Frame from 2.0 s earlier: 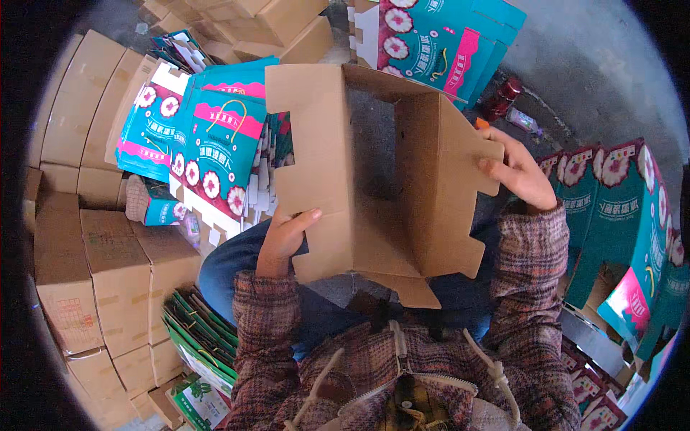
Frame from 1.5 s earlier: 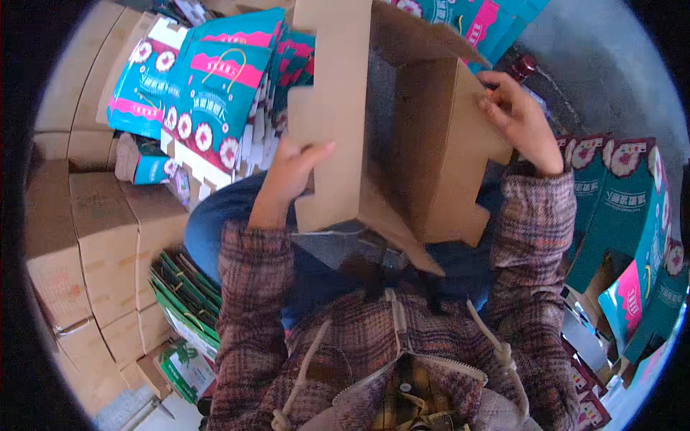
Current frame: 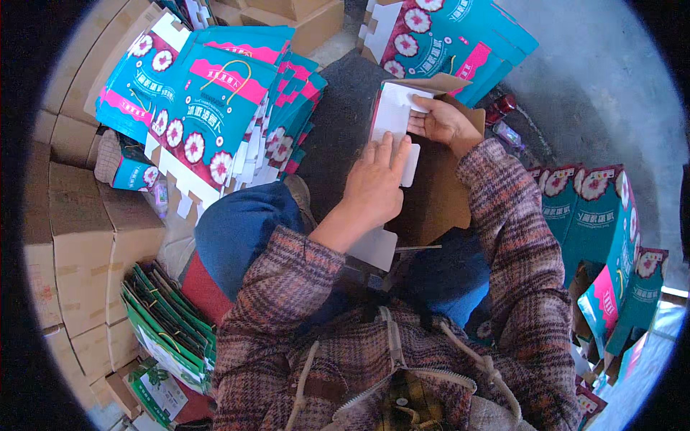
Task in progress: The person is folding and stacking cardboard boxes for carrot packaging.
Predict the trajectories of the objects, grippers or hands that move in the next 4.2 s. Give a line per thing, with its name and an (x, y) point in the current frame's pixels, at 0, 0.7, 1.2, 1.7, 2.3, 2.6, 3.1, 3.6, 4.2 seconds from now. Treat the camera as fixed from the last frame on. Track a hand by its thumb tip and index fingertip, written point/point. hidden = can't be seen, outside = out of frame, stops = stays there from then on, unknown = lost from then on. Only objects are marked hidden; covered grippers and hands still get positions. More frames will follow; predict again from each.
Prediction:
teal and pink carton: (415, 167) (414, 166) (409, 164) (417, 162) (407, 153) (387, 159) (369, 163) stops
left hand: (392, 183)/(403, 134) (389, 164)/(395, 122) (400, 169)/(398, 130) (393, 207)/(386, 175) (429, 239)/(415, 216) (384, 234)/(388, 215) (345, 225)/(338, 200) (361, 219)/(348, 189) (361, 220)/(352, 193)
right hand: (410, 93)/(404, 95) (418, 238)/(424, 223) (416, 255)/(410, 242) (406, 208)/(416, 193) (406, 192)/(410, 185) (498, 118)/(502, 108) (459, 133)/(443, 133) (416, 177)/(406, 143) (414, 177)/(405, 150)

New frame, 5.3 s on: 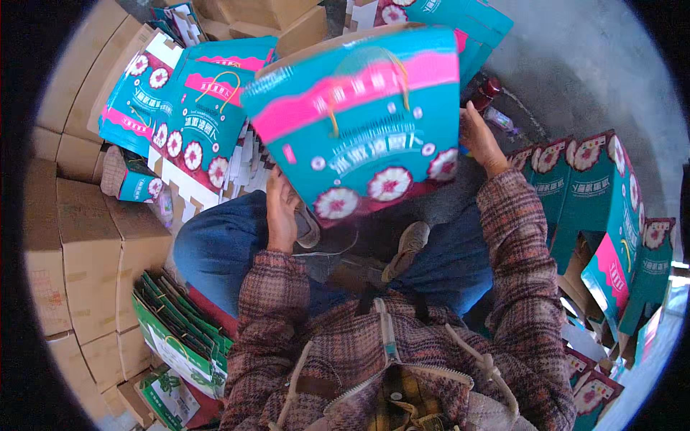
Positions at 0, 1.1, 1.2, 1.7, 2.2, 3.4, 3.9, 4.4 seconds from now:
teal and pink carton: (361, 124) (383, 165) (384, 164) (387, 166) (391, 170) (454, 117) (646, 230) (643, 267)
left hand: (282, 176)/(289, 162) (337, 176)/(324, 170) (337, 174)/(325, 170) (302, 177)/(312, 172) (343, 193)/(334, 177) (332, 159)/(329, 146) (617, 240)/(639, 198) (582, 232)/(617, 216)
right hand: (467, 100)/(447, 105) (421, 133)/(432, 136) (432, 112)/(438, 117) (437, 150)/(438, 120) (457, 131)/(471, 127) (525, 165)/(565, 139) (645, 304)/(651, 299) (617, 348)/(626, 354)

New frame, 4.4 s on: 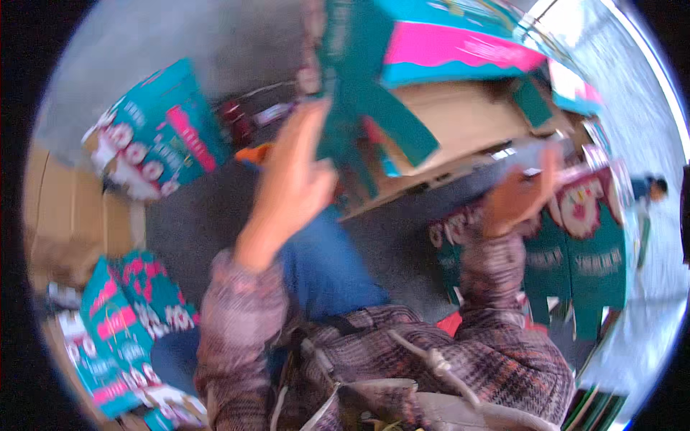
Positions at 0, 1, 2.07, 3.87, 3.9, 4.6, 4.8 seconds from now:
teal and pink carton: (442, 70) (478, 58) (495, 70) (480, 35) stops
teal and pink carton: (119, 339) (119, 339) (119, 339) (119, 339) (119, 339) (119, 339) (134, 356)
stack of folded teal cartons: (404, 172) (375, 137) (417, 124) (374, 134) stops
orange and blue tape dispenser: (254, 155) (254, 155) (254, 155) (301, 126) (294, 137) (285, 133) (285, 133)
left hand: (319, 161)/(325, 103) (206, 335)/(189, 312) (220, 308)/(208, 290) (223, 340)/(204, 326) (223, 342)/(203, 327) (217, 351)/(195, 337) (213, 363)/(197, 348)
right hand: (524, 158)/(542, 149) (327, 187)/(323, 180) (390, 146)/(384, 138) (306, 146)/(305, 135) (304, 152)/(302, 140) (134, 303)/(143, 299) (132, 315)/(142, 312)

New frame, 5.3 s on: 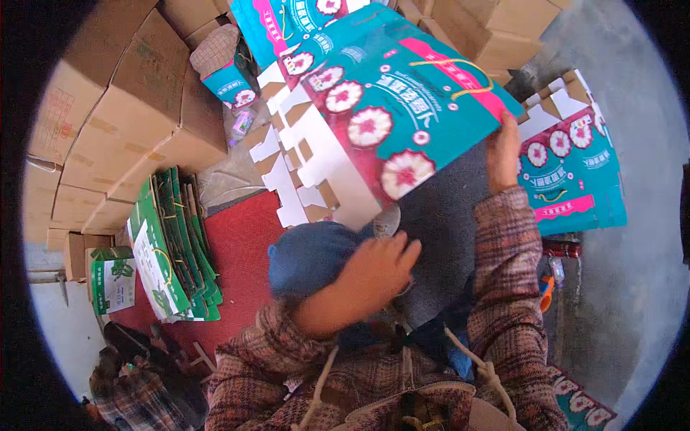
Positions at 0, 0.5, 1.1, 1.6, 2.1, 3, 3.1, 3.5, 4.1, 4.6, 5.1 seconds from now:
teal and pink carton: (388, 113) (513, 205) (516, 323) (512, 302) (518, 296) (528, 277) (529, 277) (526, 284) (527, 292) (529, 290) (521, 281)
left hand: (403, 273)/(417, 243) (378, 213)/(377, 173) (426, 322)/(461, 308) (496, 312)/(485, 300) (512, 322)/(511, 279) (463, 289)/(486, 269) (459, 290)/(486, 271) (455, 303)/(499, 290) (459, 312)/(500, 301) (466, 334)/(491, 306) (479, 310)/(495, 293)
right hand: (506, 106)/(499, 104) (625, 238)/(619, 225) (604, 300)/(597, 290) (558, 287)/(542, 265) (534, 276)/(528, 256) (564, 258)/(557, 255) (566, 257)/(558, 255) (564, 256)/(558, 251) (570, 258)/(578, 246) (576, 239)/(589, 222) (553, 250)/(551, 235)

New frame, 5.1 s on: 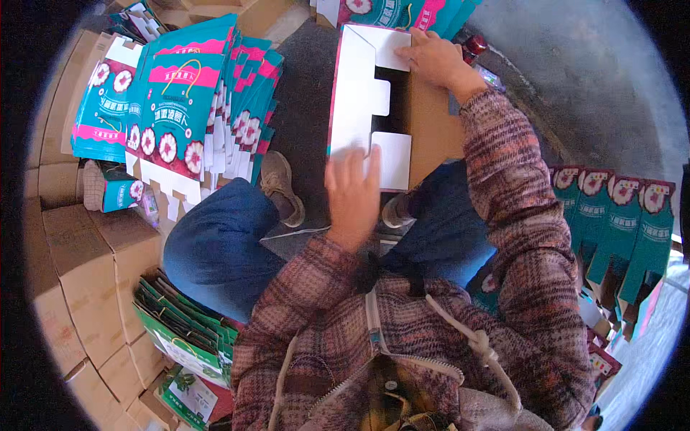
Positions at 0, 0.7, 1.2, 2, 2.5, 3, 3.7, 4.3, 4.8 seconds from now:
teal and pink carton: (388, 113) (342, 117) (322, 116) (314, 135) (369, 168) (359, 121) (367, 124) (370, 124) (371, 130)
left hand: (376, 175)/(369, 148) (331, 195)/(327, 174) (333, 172)/(316, 146) (296, 165)/(268, 149) (302, 186)/(302, 172) (270, 181)/(288, 162) (327, 162)/(315, 152) (323, 166)/(316, 164) (329, 168)/(302, 152)
right hand: (416, 57)/(401, 48) (396, 76)/(414, 82) (390, 127)/(362, 92) (382, 100)/(377, 72) (419, 77)/(406, 93) (450, 73)/(436, 59) (412, 107)/(416, 103) (418, 57)/(422, 61) (416, 94)/(421, 74)

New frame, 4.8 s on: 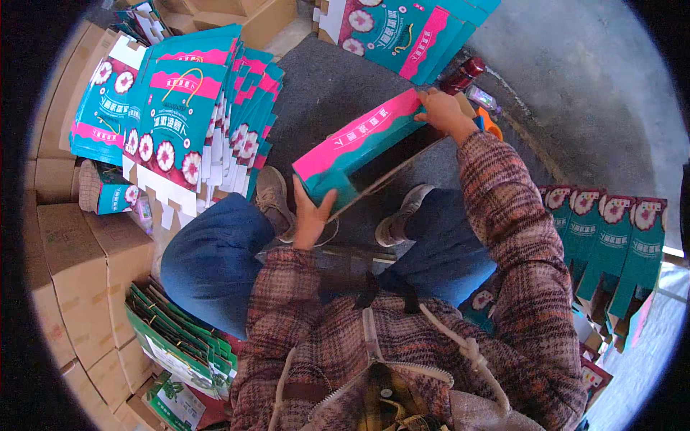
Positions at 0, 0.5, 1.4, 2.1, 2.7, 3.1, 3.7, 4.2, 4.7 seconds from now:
teal and pink carton: (372, 151) (364, 154) (394, 144) (484, 182) (495, 197) (498, 190) (498, 190) (498, 190) hidden
left hand: (327, 186)/(302, 168) (333, 190)/(311, 169) (333, 176)/(327, 169) (428, 201)/(434, 181) (471, 215)/(465, 209) (431, 148)/(426, 139) (230, 171)/(232, 157) (200, 191)/(222, 182) (183, 137)/(176, 129)
right hand: (416, 115)/(422, 96) (427, 146)/(430, 135) (441, 129)/(449, 119) (493, 239)/(506, 229) (490, 235)/(502, 225) (484, 221)/(496, 211) (471, 187)/(478, 176) (471, 136)/(461, 130) (312, 67)/(311, 54)

